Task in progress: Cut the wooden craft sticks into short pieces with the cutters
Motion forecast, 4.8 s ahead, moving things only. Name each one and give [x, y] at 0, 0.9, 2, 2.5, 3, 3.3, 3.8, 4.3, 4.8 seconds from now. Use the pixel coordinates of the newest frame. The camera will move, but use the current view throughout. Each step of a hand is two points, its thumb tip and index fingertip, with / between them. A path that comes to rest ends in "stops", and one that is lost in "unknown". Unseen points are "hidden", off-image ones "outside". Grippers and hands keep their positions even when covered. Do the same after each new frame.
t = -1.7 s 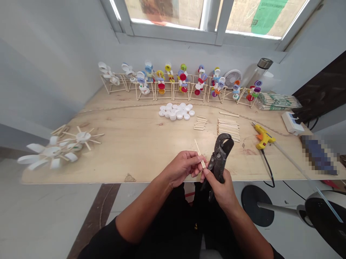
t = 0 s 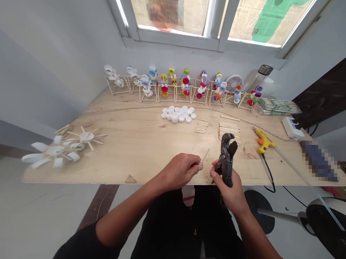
black ratchet cutters: [226, 160] [217, 175] [215, 173] [214, 172] [214, 173] [215, 174] [214, 174] [212, 172] [211, 167]
wooden craft stick: [204, 160] [209, 158] [214, 159] [213, 159] [213, 159] [214, 161] [212, 161] [211, 159] [209, 154]
left hand: [202, 167]/[194, 176] [201, 165]/[196, 175] [208, 166]/[202, 170] [206, 165]/[201, 169] [207, 166]/[202, 170] [207, 168]/[202, 171] [205, 168]/[202, 172] [204, 166]/[199, 169] [204, 158]/[197, 164]
right hand: [213, 171]/[212, 166] [213, 188]/[210, 183] [208, 187]/[207, 181] [208, 185]/[207, 180] [208, 187]/[207, 182] [208, 187]/[207, 181] [207, 187]/[206, 181] [205, 184]/[207, 187] [205, 179]/[206, 184]

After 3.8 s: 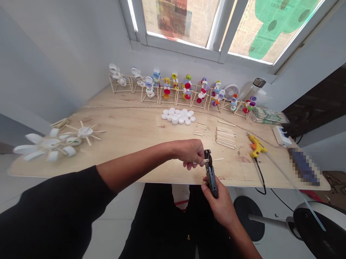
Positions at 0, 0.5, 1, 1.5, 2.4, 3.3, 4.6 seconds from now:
black ratchet cutters: [211, 173] [210, 171] [208, 167] [207, 165] [202, 162] [204, 158] [201, 162]
wooden craft stick: [211, 160] [209, 158] [208, 153] [207, 152] [203, 146] [201, 148] [203, 149]
left hand: [204, 166]/[201, 169] [203, 164]/[199, 167] [203, 157]/[197, 162] [199, 154]/[198, 155] [194, 149]/[198, 146] [188, 143]/[191, 135] [194, 152]/[195, 151]
right hand: [204, 186]/[203, 181] [203, 182]/[204, 186] [203, 177]/[204, 182] [201, 175]/[202, 179] [197, 170]/[199, 172] [200, 170]/[200, 172] [199, 174]/[199, 174]

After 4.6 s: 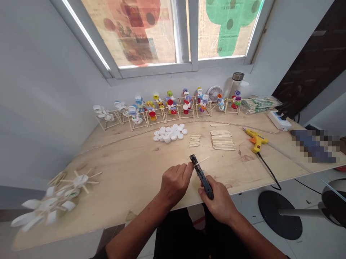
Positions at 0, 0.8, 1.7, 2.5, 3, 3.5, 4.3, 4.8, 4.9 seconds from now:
left hand: [189, 169]/[190, 168] [188, 175]/[191, 176] [188, 172]/[191, 180] [185, 170]/[187, 168] [187, 172]/[189, 177] [187, 171]/[188, 177] [189, 173]/[191, 179] stops

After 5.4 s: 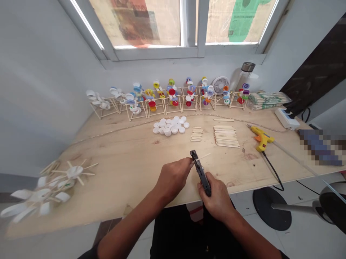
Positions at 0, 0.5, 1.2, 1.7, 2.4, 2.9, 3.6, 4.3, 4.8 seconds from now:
wooden craft stick: [197, 160] [197, 162] [194, 160] [193, 160] [180, 164] [195, 144] hidden hidden hidden
short wooden stick piece: hidden hidden hidden hidden [209, 132] [209, 132] [213, 128] [198, 129] [197, 128]
left hand: [191, 165]/[190, 168] [191, 167]/[193, 173] [190, 163]/[190, 171] [188, 164]/[190, 172] [182, 164]/[185, 170] [200, 144]/[201, 146] [211, 131]/[211, 133] [196, 135]/[196, 136] [188, 132]/[190, 134]

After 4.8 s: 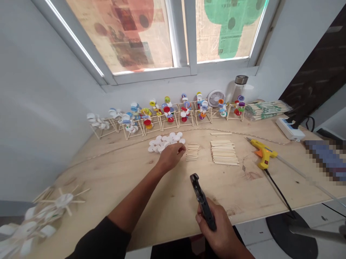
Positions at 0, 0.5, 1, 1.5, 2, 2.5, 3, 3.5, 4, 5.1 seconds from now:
black ratchet cutters: [203, 201] [203, 200] [203, 200] [204, 199] [219, 203] outside [334, 236] [316, 224] [309, 226] [222, 194]
wooden craft stick: [227, 164] [227, 164] [227, 164] [227, 164] [227, 164] [227, 164] [227, 164] [227, 164] [230, 166] [204, 216]
left hand: [183, 152]/[185, 153] [182, 158]/[184, 160] [183, 158]/[186, 159] [171, 168]/[173, 166] [164, 186]/[163, 177] [229, 201]/[231, 197] [238, 185]/[242, 182] [224, 169]/[229, 167] [226, 168]/[230, 167] [210, 223]/[207, 228]
right hand: [199, 218]/[201, 220] [199, 217]/[200, 219] [200, 218]/[200, 219] [199, 217]/[200, 219] [207, 218]/[207, 213] outside/[291, 243] [301, 237]/[294, 227] [290, 227]/[282, 219] [284, 231]/[277, 224] [208, 207]/[210, 205]

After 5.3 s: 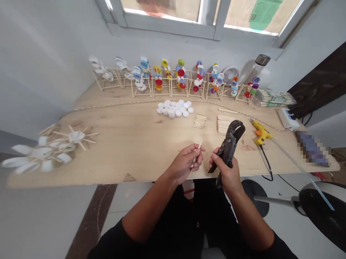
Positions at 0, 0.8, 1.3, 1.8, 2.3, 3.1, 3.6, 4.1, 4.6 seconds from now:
black ratchet cutters: [228, 148] [207, 149] [205, 149] [214, 147] [212, 153] [221, 161] [212, 173] [207, 175] [208, 171]
wooden craft stick: [197, 153] [185, 147] [187, 147] [193, 146] [187, 141] [189, 154] [188, 156] [202, 159] [205, 156]
left hand: [203, 151]/[204, 151] [190, 144]/[185, 141] [191, 145]/[188, 141] [192, 147]/[196, 146] [192, 141]/[194, 142] [192, 153]/[194, 155] [191, 161]/[193, 165] [200, 167]/[194, 175] [200, 164]/[198, 169]
right hand: [213, 155]/[214, 153] [194, 162]/[195, 157] [194, 163]/[196, 158] [197, 161]/[199, 155] [198, 165]/[196, 159] [208, 174]/[208, 168] [206, 189]/[203, 183] [203, 192]/[200, 185] [203, 187]/[203, 186]

